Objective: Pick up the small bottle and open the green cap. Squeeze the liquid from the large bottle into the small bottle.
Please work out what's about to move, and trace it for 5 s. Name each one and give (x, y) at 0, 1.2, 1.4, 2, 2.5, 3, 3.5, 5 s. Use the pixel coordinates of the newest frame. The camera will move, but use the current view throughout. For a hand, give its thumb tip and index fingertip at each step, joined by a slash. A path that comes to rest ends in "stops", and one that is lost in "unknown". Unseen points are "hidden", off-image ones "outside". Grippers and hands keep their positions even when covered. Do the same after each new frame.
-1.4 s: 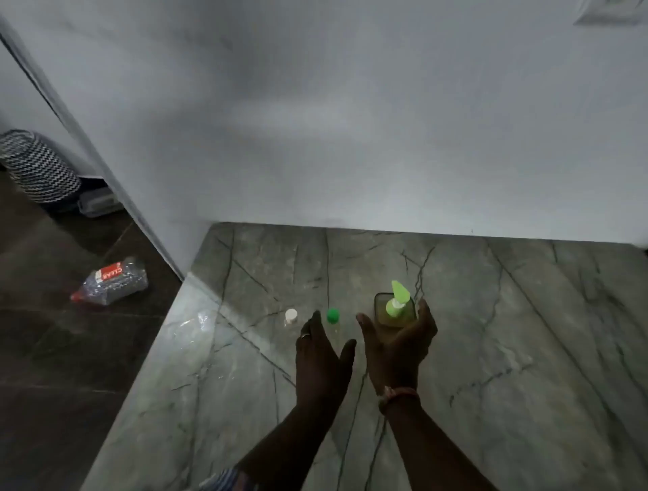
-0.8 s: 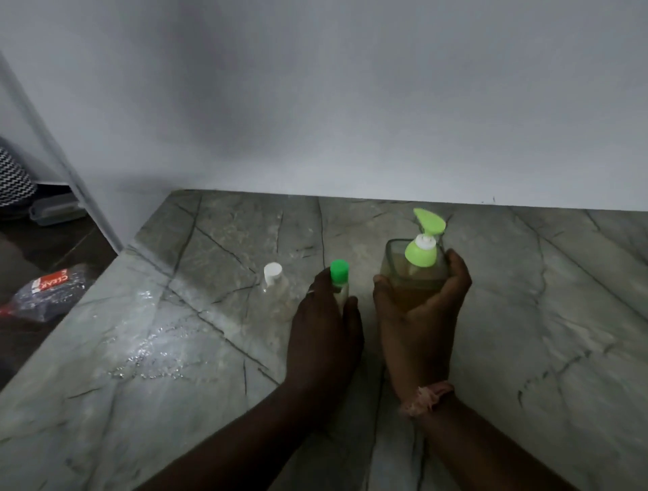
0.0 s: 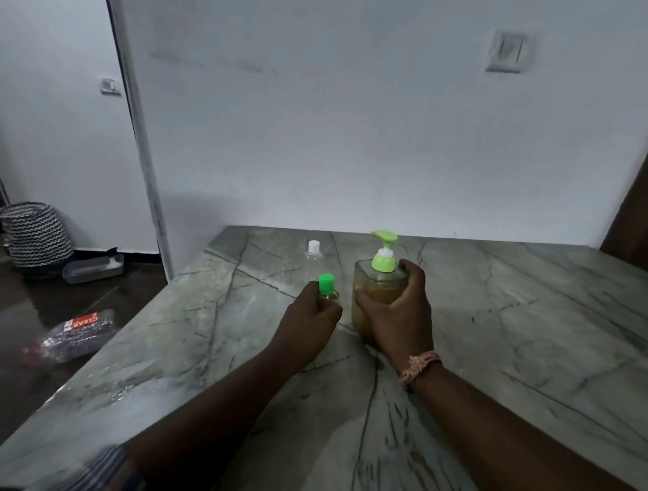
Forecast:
small clear bottle: (328, 302) (305, 297) (308, 305) (308, 297) (278, 281) (261, 278) (317, 273) (354, 261)
green cap: (326, 283) (307, 283) (317, 279) (313, 283) (322, 253) (303, 310) hidden hidden
left hand: (340, 305)/(339, 295) (329, 295)/(327, 296) (335, 307)/(328, 312) (336, 297)/(323, 303) (304, 276)/(294, 277) (279, 276)/(279, 270) (330, 274)/(333, 267) (364, 265)/(367, 254)
right hand: (355, 287)/(398, 256) (300, 266)/(307, 276) (317, 282)/(304, 286) (303, 269)/(307, 262) (315, 261)/(299, 245) (294, 319)/(302, 302) (393, 221)/(386, 240) (362, 222)/(363, 243)

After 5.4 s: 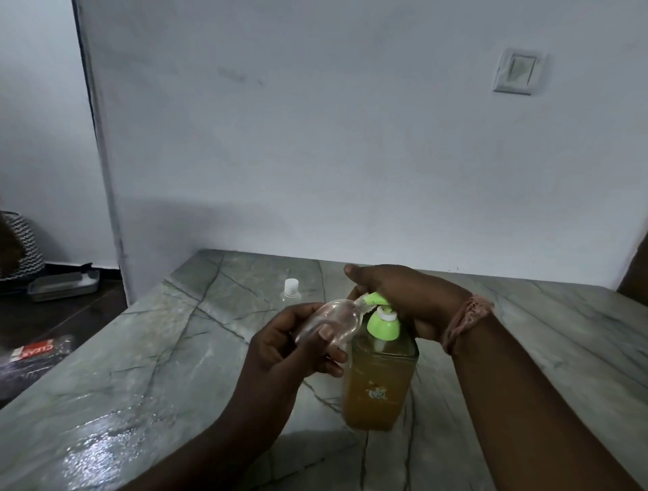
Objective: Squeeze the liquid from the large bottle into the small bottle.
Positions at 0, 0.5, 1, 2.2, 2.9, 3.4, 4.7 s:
left hand: (328, 335)/(336, 314) (313, 324)/(331, 309) (300, 321)/(329, 301) (321, 333)/(333, 312) (315, 331)/(333, 310) (318, 329)/(332, 310) (304, 336)/(334, 313)
right hand: (341, 269)/(349, 306) (342, 269)/(347, 307) (348, 261)/(352, 299) (357, 270)/(361, 287) (345, 258)/(365, 274) (348, 258)/(356, 297) (340, 258)/(365, 278)

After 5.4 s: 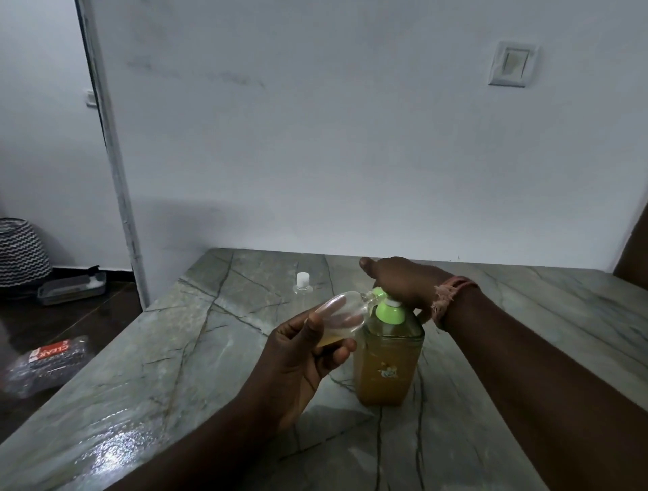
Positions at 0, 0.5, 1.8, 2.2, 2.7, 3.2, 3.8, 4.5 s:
right hand: (372, 258)/(376, 269) (384, 259)/(382, 253) (367, 247)/(386, 263) (365, 254)/(383, 264) (364, 248)/(384, 266) (369, 252)/(388, 270) (366, 253)/(387, 267) (361, 251)/(383, 265)

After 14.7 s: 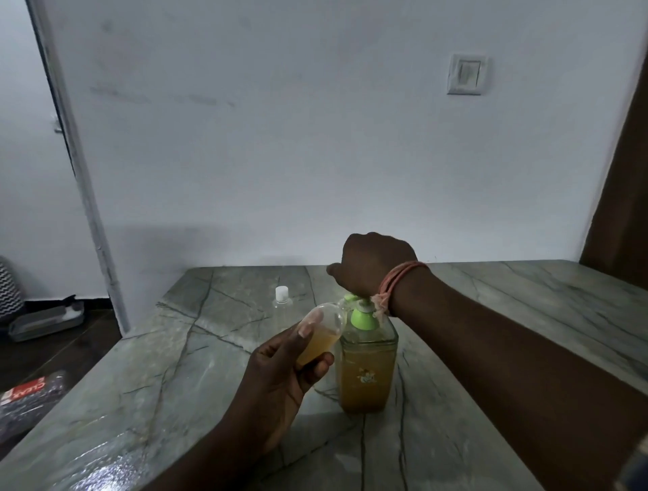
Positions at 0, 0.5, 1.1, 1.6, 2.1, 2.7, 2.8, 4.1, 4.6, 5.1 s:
left hand: (319, 337)/(330, 321) (318, 341)/(330, 319) (319, 331)/(328, 319) (311, 332)/(329, 318) (317, 322)/(329, 319) (319, 339)/(330, 321) (321, 342)/(331, 321) (311, 332)/(326, 318) stops
right hand: (333, 259)/(351, 264) (328, 259)/(351, 258) (325, 262)/(353, 265) (328, 263)/(352, 268) (328, 260)/(352, 270) (328, 266)/(353, 272) (330, 265)/(354, 270) (326, 262)/(351, 273) stops

